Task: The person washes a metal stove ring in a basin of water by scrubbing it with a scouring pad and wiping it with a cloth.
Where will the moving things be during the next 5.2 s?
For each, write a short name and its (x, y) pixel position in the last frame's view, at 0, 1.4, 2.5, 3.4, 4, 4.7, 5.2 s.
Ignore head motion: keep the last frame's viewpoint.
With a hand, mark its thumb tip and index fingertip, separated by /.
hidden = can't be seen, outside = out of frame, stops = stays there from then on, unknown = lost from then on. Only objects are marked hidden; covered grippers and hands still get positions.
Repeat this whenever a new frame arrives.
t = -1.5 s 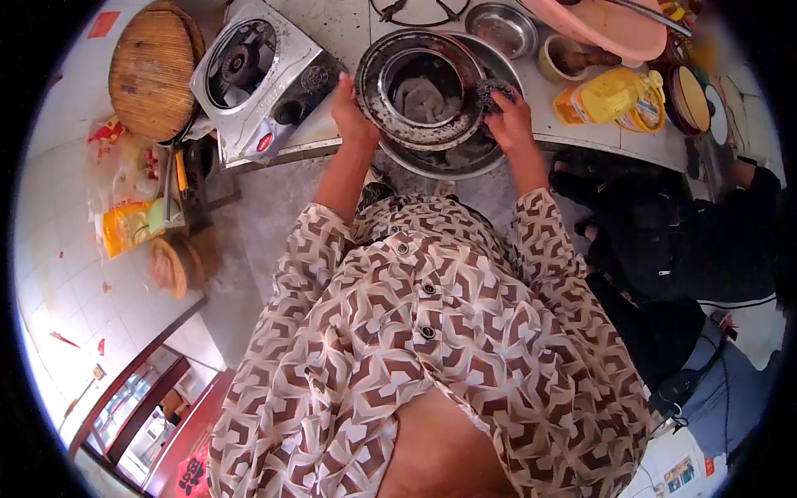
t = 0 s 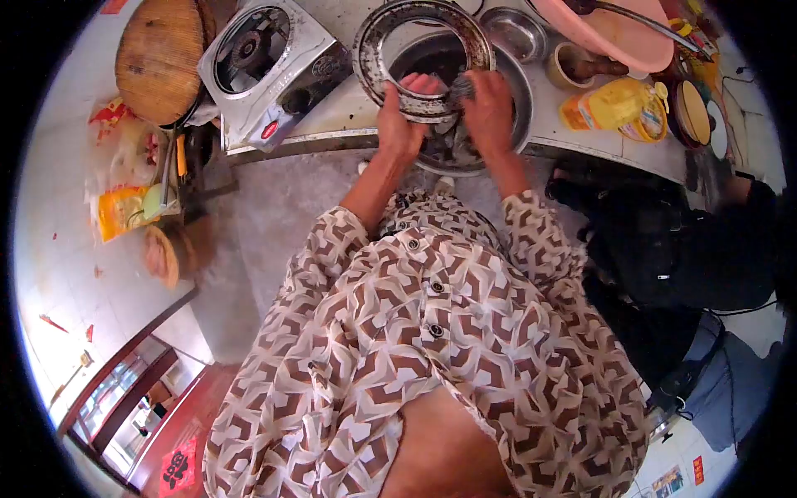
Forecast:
metal stove ring: (423, 60) (428, 64) (427, 63) (416, 63) (439, 56) (432, 38) (417, 75)
steel wool scouring pad: (462, 90) (449, 108) (444, 109) (495, 84) (472, 105) (483, 114) (503, 109)
left hand: (384, 83)/(414, 75) (378, 67)/(400, 66) (377, 68)/(397, 64) (375, 63)/(390, 61) (426, 75)/(424, 67) (390, 71)/(394, 75) (376, 77)/(383, 80)
right hand: (462, 102)/(463, 78) (457, 115)/(447, 94) (451, 121)/(446, 95) (493, 89)/(499, 68) (471, 113)/(474, 92) (487, 102)/(486, 100) (494, 111)/(501, 95)

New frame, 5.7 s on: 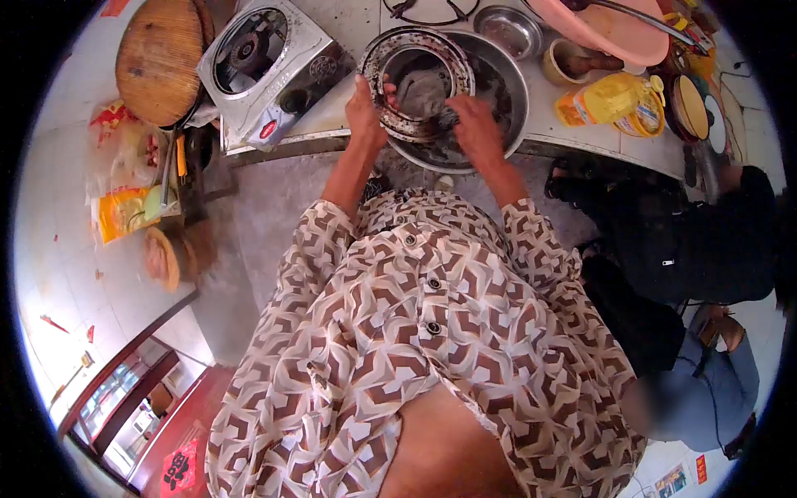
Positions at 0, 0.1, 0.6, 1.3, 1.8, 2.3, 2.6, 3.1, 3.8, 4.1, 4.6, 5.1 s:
metal stove ring: (417, 85) (421, 83) (418, 81) (421, 79) (429, 92) (431, 108) (429, 95) (490, 110) (493, 123) (490, 127) (483, 137) (488, 141)
steel wool scouring pad: (447, 118) (420, 127) (444, 122) (453, 117) (472, 100) (502, 73) (502, 96) (538, 95) (514, 86) (456, 97) (454, 104) (492, 93)
left hand: (356, 76)/(385, 80) (360, 73)/(390, 78) (360, 73)/(390, 78) (360, 72)/(392, 75) (370, 70)/(402, 82) (382, 76)/(406, 92) (377, 78)/(400, 85) (429, 55)/(466, 75) (444, 77)/(475, 93) (430, 80)/(461, 96) (429, 87)/(456, 102) (439, 90)/(467, 109)
right hand: (461, 126)/(448, 103) (437, 137)/(418, 121) (463, 120)/(445, 107) (470, 115)/(450, 106) (486, 100)/(467, 87) (498, 73)/(504, 59) (501, 91)/(504, 82) (540, 99)/(538, 84) (513, 88)/(532, 73) (452, 102)/(471, 89) (458, 110)/(469, 90) (490, 97)/(504, 83)

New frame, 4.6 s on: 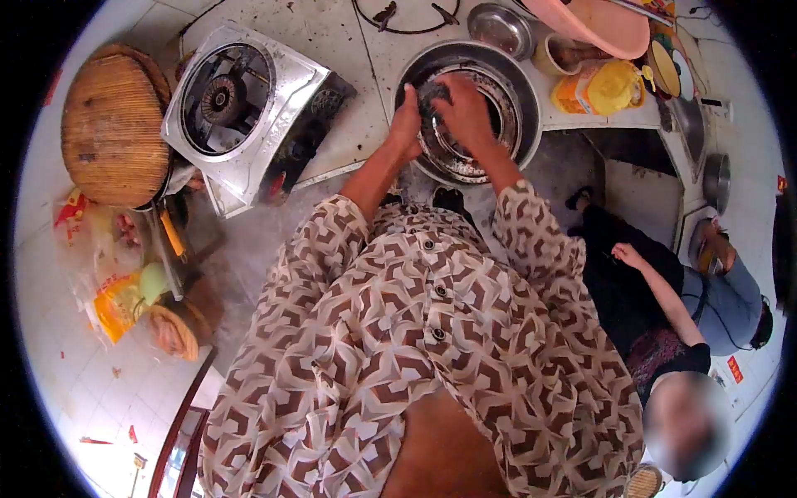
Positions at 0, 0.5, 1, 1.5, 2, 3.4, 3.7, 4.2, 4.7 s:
metal stove ring: (468, 120) (473, 122) (463, 129) (459, 137) (439, 144) (400, 127) (393, 126) (409, 126) (414, 139)
steel wool scouring pad: (432, 97) (464, 77) (422, 104) (460, 91) (472, 105) (466, 125) (468, 125) (483, 120) (475, 108)
left hand: (406, 87)/(434, 93) (415, 88)/(446, 98) (395, 94)/(427, 98) (402, 102)/(431, 110) (397, 126)/(389, 104) (417, 175)/(410, 153) (408, 189)/(399, 158) (427, 178)/(416, 158) (447, 158)/(437, 158)
right hand: (437, 101)/(441, 81) (464, 81)/(473, 64) (425, 108)/(426, 85) (458, 93)/(464, 77) (477, 120)/(471, 96) (462, 120)/(467, 114) (466, 121)/(467, 115) (490, 115)/(484, 110) (481, 102)/(474, 98)

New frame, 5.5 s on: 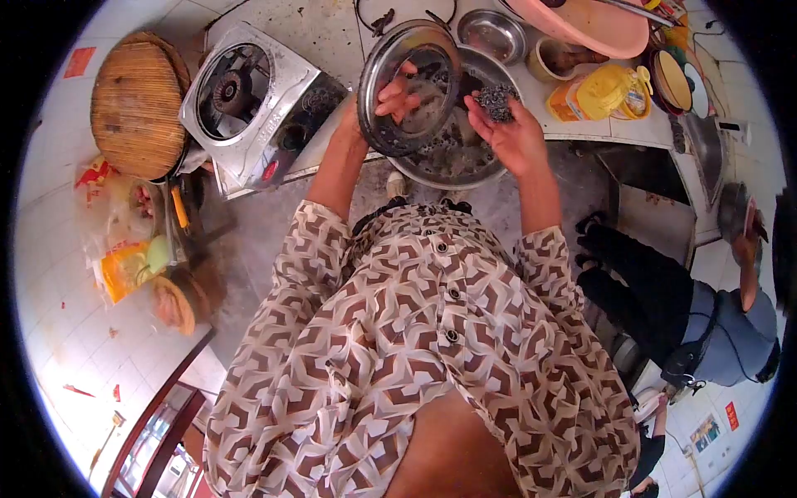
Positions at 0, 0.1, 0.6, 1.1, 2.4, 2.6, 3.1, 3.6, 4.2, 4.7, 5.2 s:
metal stove ring: (408, 88) (414, 88) (449, 115) (459, 118) (468, 104) (473, 110) (474, 107) (465, 113) (469, 125) stops
steel wool scouring pad: (496, 102) (495, 104) (521, 115) (533, 114) (430, 142) (415, 129) (420, 128) (419, 121) (438, 81) (417, 113) (436, 85)
left hand: (384, 72)/(413, 68) (400, 74)/(426, 75) (482, 130)/(478, 118) (406, 88)/(401, 77) (382, 86)/(430, 82) (393, 88)/(438, 88) (402, 92)/(433, 91) (395, 95)/(426, 91) (400, 101)/(432, 101) (393, 101)/(424, 97) (401, 99)/(436, 102)
right hand: (512, 98)/(491, 91) (509, 97)/(489, 90) (506, 115)/(515, 102) (516, 117)/(524, 106) (433, 164)/(430, 128) (423, 145)/(415, 113) (426, 146)/(419, 116) (421, 130)/(421, 102) (428, 96)/(438, 74) (413, 119)/(424, 101) (429, 104)/(431, 84)

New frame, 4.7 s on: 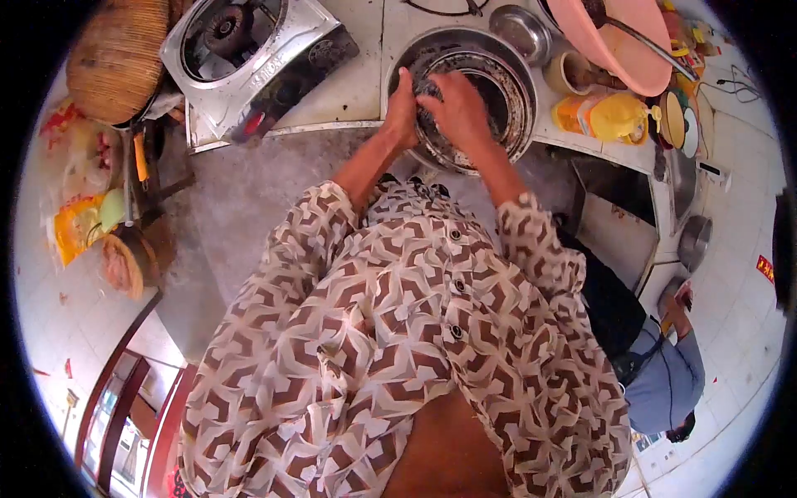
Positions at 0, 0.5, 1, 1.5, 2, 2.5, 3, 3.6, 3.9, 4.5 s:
metal stove ring: (471, 110) (476, 111) (486, 119) (473, 97) (482, 103) (480, 102) (488, 106) (483, 93) (483, 76) (487, 85)
steel wool scouring pad: (428, 90) (452, 66) (445, 85) (434, 123) (427, 79) (437, 71) (439, 77) (427, 88) (464, 80) (439, 102)
left hand: (403, 71)/(434, 75) (412, 71)/(445, 82) (422, 77)/(447, 84) (414, 65)/(447, 76) (416, 69)/(450, 74) (419, 68)/(446, 74) (422, 68)/(450, 73) (417, 62)/(456, 70) (406, 56)/(449, 58) (418, 62)/(457, 69)
right hand: (423, 95)/(437, 79) (440, 83)/(447, 63) (441, 87)/(452, 66) (432, 135)/(426, 109) (430, 90)/(431, 63) (436, 83)/(443, 58) (439, 85)/(445, 62) (433, 100)/(429, 77) (453, 98)/(457, 69) (452, 104)/(447, 84)

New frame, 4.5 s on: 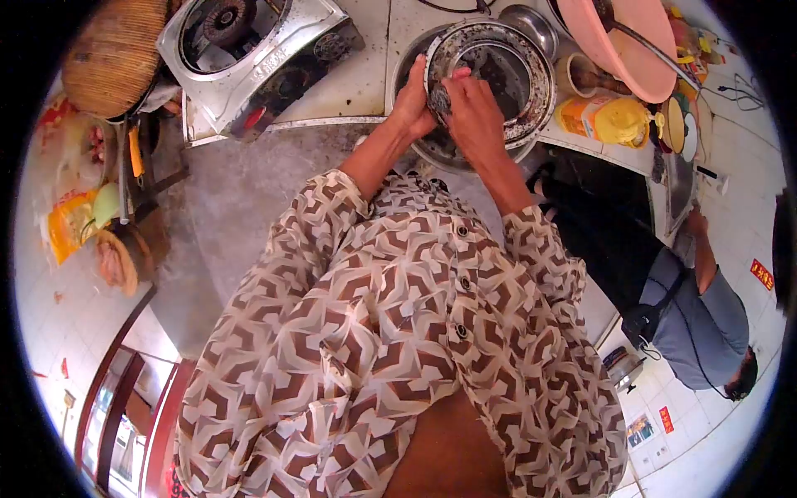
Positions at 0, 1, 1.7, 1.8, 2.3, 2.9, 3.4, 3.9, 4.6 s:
metal stove ring: (489, 83) (491, 97) (486, 94) (485, 93) (490, 97) (489, 81) (476, 70) stops
steel wool scouring pad: (442, 100) (448, 62) (448, 56) (432, 84) (438, 89) (440, 105) (489, 119) (488, 109) (486, 109)
left hand: (421, 58)/(459, 66) (424, 62)/(452, 68) (425, 58)/(453, 68) (420, 57)/(451, 67) (429, 60)/(455, 70) (410, 60)/(453, 67) (408, 50)/(449, 55) (410, 47)/(453, 53) (401, 45)/(445, 49)
right hand: (455, 102)/(451, 81) (445, 71)/(466, 53) (443, 67)/(458, 46) (428, 96)/(438, 71) (440, 102)/(446, 83) (442, 120)/(445, 95) (487, 132)/(498, 109) (479, 117)/(495, 98) (478, 115)/(495, 98)

